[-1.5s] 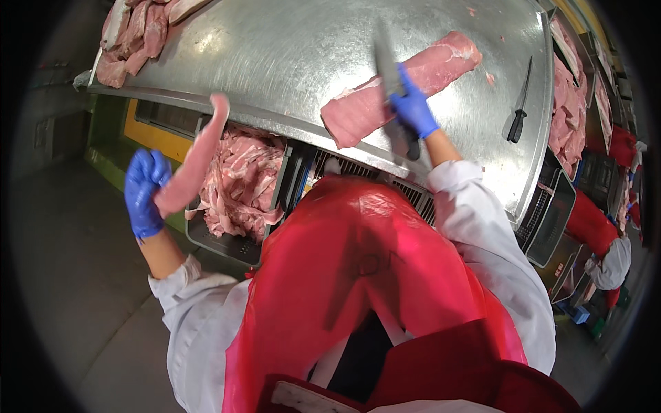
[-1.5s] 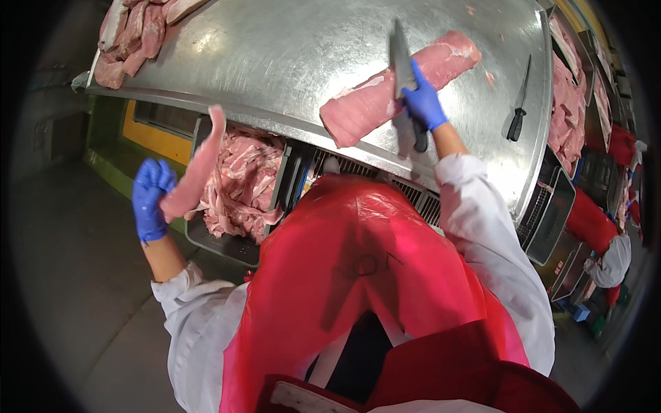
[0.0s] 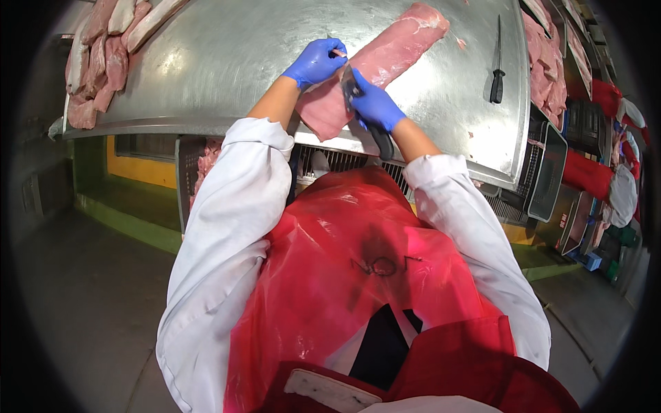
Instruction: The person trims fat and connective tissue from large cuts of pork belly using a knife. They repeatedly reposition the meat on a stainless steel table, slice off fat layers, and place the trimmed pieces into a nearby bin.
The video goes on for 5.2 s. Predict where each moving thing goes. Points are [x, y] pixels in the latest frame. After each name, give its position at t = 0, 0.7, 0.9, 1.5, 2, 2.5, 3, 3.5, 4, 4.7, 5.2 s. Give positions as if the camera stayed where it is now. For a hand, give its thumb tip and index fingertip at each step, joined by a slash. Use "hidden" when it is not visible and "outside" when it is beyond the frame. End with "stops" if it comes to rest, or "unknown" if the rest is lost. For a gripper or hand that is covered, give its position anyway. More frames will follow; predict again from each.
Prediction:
large black-handled knife: [359, 108] [425, 155] [402, 97] [305, 129] [390, 67] [456, 159] [515, 160] [510, 163] [514, 171] [487, 143] [484, 60]
black-handled honing steel: [499, 65] [499, 65] [499, 65] [499, 65] [499, 65] [499, 65] [499, 65] [499, 65] [499, 65] [453, 91] [472, 111]
lean pink pork loin: [374, 68] [374, 68] [374, 68] [374, 68] [379, 65] [408, 43] [393, 41] [380, 40] [593, 77] hidden hidden
lean pork loin half: hidden hidden hidden hidden hidden [354, 68] [604, 84] hidden hidden hidden hidden
small pork scrap: [339, 54] [330, 77] [316, 73] [261, 97] hidden hidden hidden hidden hidden hidden hidden
left hand: [344, 58]/[343, 57] [307, 70]/[294, 65] [323, 78]/[318, 79] [254, 98]/[264, 83] [359, 89]/[345, 60] [364, 67]/[357, 53] [610, 73]/[596, 57] [372, 50]/[352, 28] [588, 69]/[578, 52] [426, 114]/[416, 113] [443, 142]/[436, 148]
right hand: [357, 103]/[355, 73] [425, 170]/[426, 132] [402, 118]/[410, 85] [313, 135]/[303, 102] [402, 99]/[396, 62] [455, 183]/[467, 157] [508, 181]/[520, 165] [502, 185]/[516, 169] [503, 193]/[519, 179] [491, 167]/[490, 140] [482, 79]/[490, 55]

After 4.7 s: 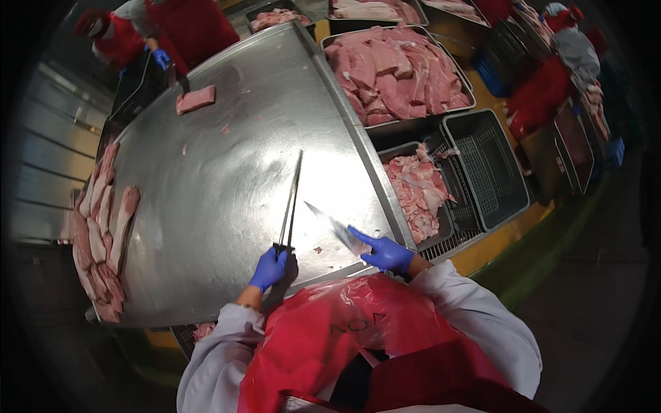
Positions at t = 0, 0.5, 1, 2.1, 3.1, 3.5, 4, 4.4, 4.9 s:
large black-handled knife: [349, 239] [265, 191] [386, 158] [350, 181] [299, 236] [323, 194] [292, 212] [240, 199] [213, 180]
black-handled honing steel: [286, 222] [281, 248] [242, 248] [300, 156] stops
long fat-covered pork loin: [122, 229] [122, 229] [122, 229] [122, 229] [149, 239] [189, 212] [211, 235] stops
left hand: [285, 253]/[283, 253] [288, 280]/[291, 285] [245, 284]/[240, 278] [287, 202]/[280, 186] [159, 235]/[154, 233] [199, 238]/[181, 221] [202, 182]/[184, 176] [194, 179]/[178, 169] [198, 180]/[182, 167]
right hand: [366, 259]/[354, 232] [279, 207]/[267, 180] [397, 178]/[392, 169] [356, 196]/[359, 204] [298, 255]/[300, 260] [322, 213]/[322, 206] [296, 231]/[294, 232] [241, 204]/[245, 183] [198, 171]/[203, 153]

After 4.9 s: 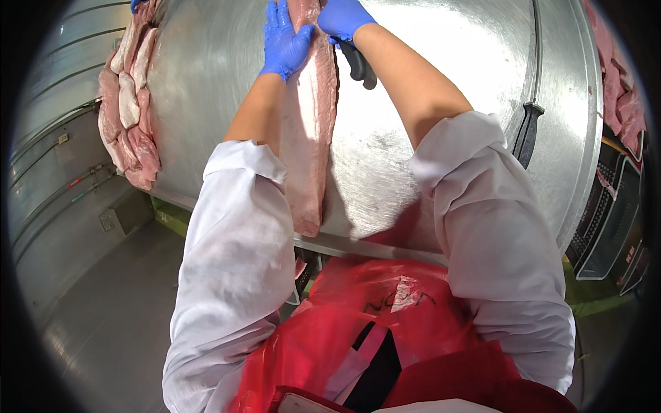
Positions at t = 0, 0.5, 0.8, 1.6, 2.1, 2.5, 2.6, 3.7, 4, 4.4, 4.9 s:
large black-handled knife: [339, 31] [344, 151] [318, 79] [339, 205] [335, 209] [381, 292] [417, 291] [319, 233] [423, 188] [506, 186] [310, 179]
long fat-covered pork loin: [308, 114] [289, 113] [295, 117] [299, 126] [299, 126] [285, 107] [281, 104] [256, 132] stops
narrow pork edge strip: hidden hidden hidden hidden hidden [293, 167] [293, 167] [202, 216] hidden hidden hidden
small pink pork offcut: hidden hidden hidden [288, 76] [288, 76] [288, 76] [288, 76] [288, 76] [288, 73] [317, 90] hidden
left hand: [310, 24]/outside [261, 12]/[225, 10] [302, 105]/[268, 71] [315, 151]/[287, 117] [306, 129]/[281, 100] [304, 118]/[276, 91] [278, 118]/[279, 99] [170, 192]/[164, 176] [241, 71]/[231, 57] [294, 119]/[290, 104] [276, 218]/[267, 215]
right hand: [314, 10]/outside [357, 164]/[353, 120] [324, 97]/[322, 55] [341, 204]/[339, 169] [334, 211]/[336, 181] [392, 306]/[385, 274] [420, 313]/[428, 279] [330, 232]/[304, 220] [439, 212]/[424, 166] [499, 213]/[516, 167] [326, 198]/[307, 160]

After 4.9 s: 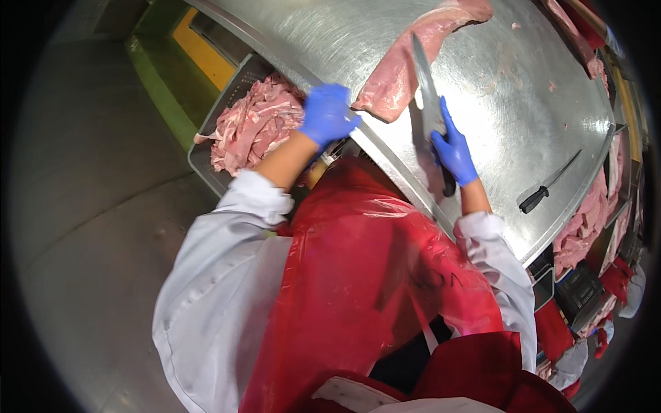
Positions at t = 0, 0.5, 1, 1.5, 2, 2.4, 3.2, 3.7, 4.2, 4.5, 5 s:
large black-handled knife: [433, 114] [394, 149] [437, 132] [393, 132] [470, 163] [478, 240] [530, 204] [526, 200] [521, 134] [510, 137] [523, 192]
long fat-covered pork loin: [411, 54] [411, 54] [411, 54] [411, 54] [422, 44] [438, 57] [474, 100] [483, 106] [467, 94] [464, 97] [456, 93]
left hand: [349, 111]/[340, 100] [360, 105]/[357, 104] [361, 110]/[356, 107] [368, 108]/[363, 109] [395, 83]/[365, 52] [421, 82]/[430, 67] [505, 137]/[512, 122] [492, 120]/[509, 98] [458, 107]/[462, 84] [465, 110]/[469, 93] [507, 133]/[505, 120]
right hand: [434, 135]/[443, 102] [401, 161]/[400, 124] [438, 157]/[441, 118] [400, 140]/[395, 105] [467, 187]/[478, 153] [466, 256]/[490, 237] [521, 204]/[537, 209] [515, 202]/[528, 200] [510, 142]/[531, 132] [498, 147]/[518, 138] [514, 194]/[537, 193]

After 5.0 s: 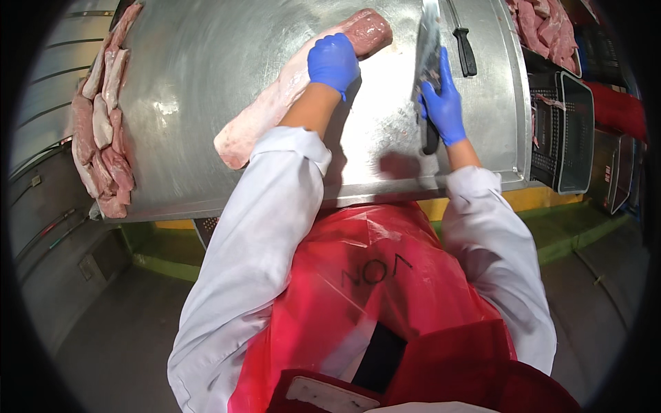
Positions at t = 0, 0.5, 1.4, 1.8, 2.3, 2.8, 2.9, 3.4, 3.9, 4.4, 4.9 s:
large black-handled knife: [429, 72] [357, 108] [332, 91] [460, 48] [338, 82] [319, 80] [317, 99] [280, 123] [268, 162] [244, 196] [219, 200]
long strip of pork fat: hidden hidden hidden hidden hidden [308, 62] [298, 70] [293, 70] [271, 96] [248, 114] [306, 40]
left hand: [353, 55]/[339, 51] [332, 48]/[322, 55] [331, 27]/[336, 29] [339, 64]/[314, 54] [322, 42]/[309, 42] [357, 39]/[349, 35] [354, 33]/[347, 30] [369, 33]/[358, 26] [360, 58]/[337, 43] [391, 137]/[327, 70] [514, 30]/outside
right hand: [424, 86]/[442, 54] [359, 110]/[358, 74] [355, 113]/[345, 92] [461, 73]/[462, 38] [341, 93]/[335, 62] [324, 101]/[321, 95] [308, 94]/[307, 91] [274, 132]/[271, 107] [247, 154]/[246, 146] [228, 176]/[227, 176] [240, 209]/[217, 179]

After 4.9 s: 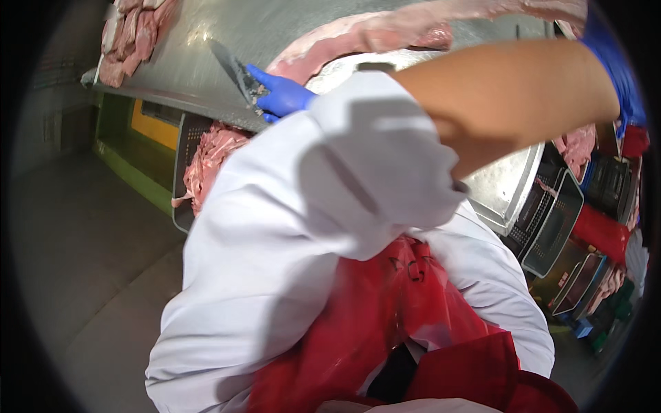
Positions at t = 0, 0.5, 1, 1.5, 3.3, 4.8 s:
large black-handled knife: [251, 90] [490, 204] [509, 193] [432, 113] [430, 149] [429, 66]
long strip of pork fat: [454, 12] [460, 103] [469, 100] [403, 111] [500, 58] hidden
left hand: [572, 78]/[572, 53] [394, 122]/[389, 98] [472, 96]/[461, 97] [417, 112]/[411, 106] [487, 77]/[492, 64] [207, 132]/[198, 124]
right hand: [267, 109]/[260, 73] [486, 221]/[497, 190] [498, 200]/[521, 182] [439, 128]/[435, 101] [446, 175]/[436, 147] [425, 70]/[445, 52]

